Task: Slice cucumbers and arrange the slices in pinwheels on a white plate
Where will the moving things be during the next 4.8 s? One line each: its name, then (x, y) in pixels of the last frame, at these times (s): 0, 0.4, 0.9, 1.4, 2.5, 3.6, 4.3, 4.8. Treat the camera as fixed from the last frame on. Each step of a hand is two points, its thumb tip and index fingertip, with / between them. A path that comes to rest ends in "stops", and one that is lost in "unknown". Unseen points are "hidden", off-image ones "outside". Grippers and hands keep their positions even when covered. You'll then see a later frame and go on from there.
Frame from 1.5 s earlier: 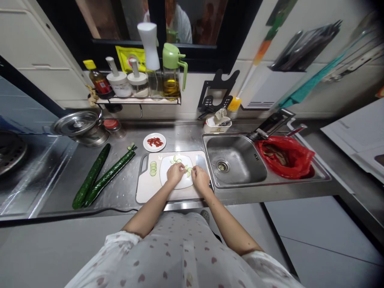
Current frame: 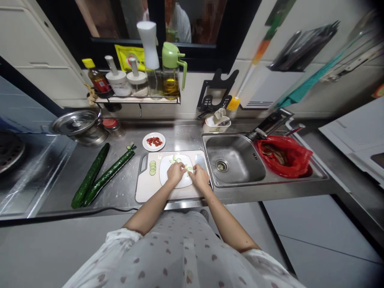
left hand: (185, 169)/(184, 168) (185, 169)/(184, 168) (183, 168)/(184, 167) (184, 167)/(185, 166) (186, 169)/(185, 169) (185, 168)/(185, 170) (184, 170)/(184, 172) (166, 176)/(166, 177)
right hand: (190, 171)/(194, 169) (189, 172)/(189, 168) (189, 172)/(189, 168) (189, 172)/(189, 169) (192, 171)/(190, 169) (190, 171)/(190, 170) (188, 170)/(188, 167) (183, 181)/(181, 179)

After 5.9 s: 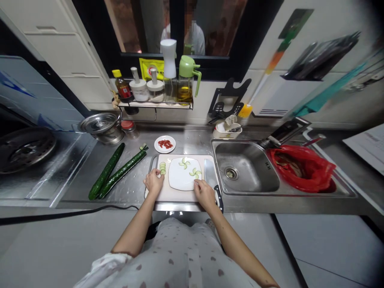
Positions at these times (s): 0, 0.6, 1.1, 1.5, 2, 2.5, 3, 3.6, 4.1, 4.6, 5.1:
thin cucumber slice: (162, 173) (177, 176) (182, 175) (183, 173) (184, 176) (184, 179) (183, 183) stops
left hand: (162, 174)/(160, 173) (175, 176)/(173, 169) (179, 171)/(177, 171) (183, 172)/(180, 166) (185, 175)/(183, 168) (184, 181)/(182, 175) (179, 183)/(181, 178) stops
right hand: (196, 183)/(194, 180) (186, 175)/(184, 171) (186, 173)/(184, 175) (187, 175)/(185, 176) (187, 175)/(186, 177) (188, 182)/(185, 184) (186, 184)/(185, 186) (187, 186)/(184, 183) (185, 186)/(184, 185) stops

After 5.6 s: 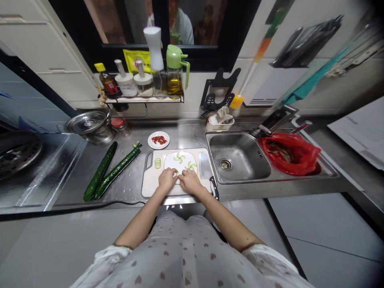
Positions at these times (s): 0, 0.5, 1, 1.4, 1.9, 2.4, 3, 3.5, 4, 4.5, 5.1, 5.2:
thin cucumber slice: (157, 166) (157, 166) (157, 166) (157, 166) (157, 165) (161, 163) (174, 165) (176, 167) (175, 169) stops
left hand: (177, 175)/(177, 172) (176, 175)/(177, 173) (170, 173)/(170, 172) (157, 172)/(157, 171) (159, 165)/(154, 165) (162, 162)/(159, 162) (174, 167)/(173, 164) (175, 168)/(174, 165) (174, 166)/(174, 163) (177, 168)/(175, 162) (178, 171)/(173, 167) (177, 172)/(173, 168)
right hand: (181, 180)/(179, 178) (182, 178)/(180, 177) (185, 177)/(183, 177) (189, 177)/(186, 177) (190, 177)/(188, 178) (189, 175)/(186, 175) (176, 164)/(175, 165) (179, 166)/(178, 167) (177, 167)/(177, 169) (179, 169)/(179, 170) stops

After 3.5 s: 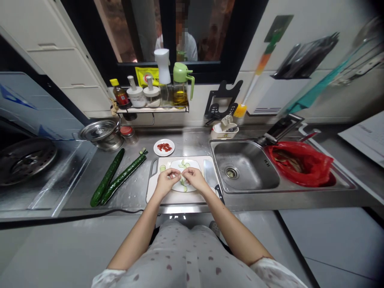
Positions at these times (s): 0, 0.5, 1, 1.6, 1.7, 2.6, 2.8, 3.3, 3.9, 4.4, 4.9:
thin cucumber slice: (181, 174) (180, 176) (182, 177) (181, 178) (182, 178) (183, 184) stops
left hand: (180, 176)/(179, 172) (179, 174)/(179, 170) (182, 176)/(179, 169) (183, 178)/(178, 174) (182, 179)/(178, 176) (182, 185)/(182, 185) stops
right hand: (183, 173)/(183, 175) (182, 174)/(182, 176) (183, 176)/(184, 178) (184, 177)/(184, 178) (184, 178)/(184, 179) (186, 183)/(185, 183) stops

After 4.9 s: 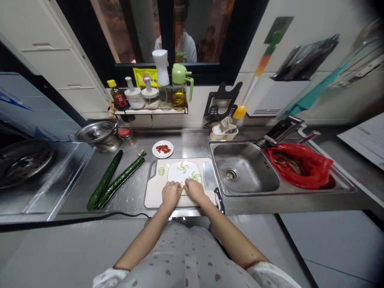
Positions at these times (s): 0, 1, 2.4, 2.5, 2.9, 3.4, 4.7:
thin cucumber slice: (161, 171) (161, 171) (161, 171) (161, 171) (160, 172) (164, 173) (177, 172)
left hand: (181, 188)/(179, 189) (182, 192)/(183, 191) (161, 175)/(158, 172) (161, 175)/(157, 172) (161, 174)/(158, 172) (163, 171)/(162, 170) (174, 168)/(172, 172)
right hand: (186, 185)/(186, 184) (187, 189)/(184, 190) (200, 184)/(195, 181) (199, 184)/(195, 182) (201, 185)/(196, 182) (198, 182)/(193, 179) (181, 170)/(178, 172)

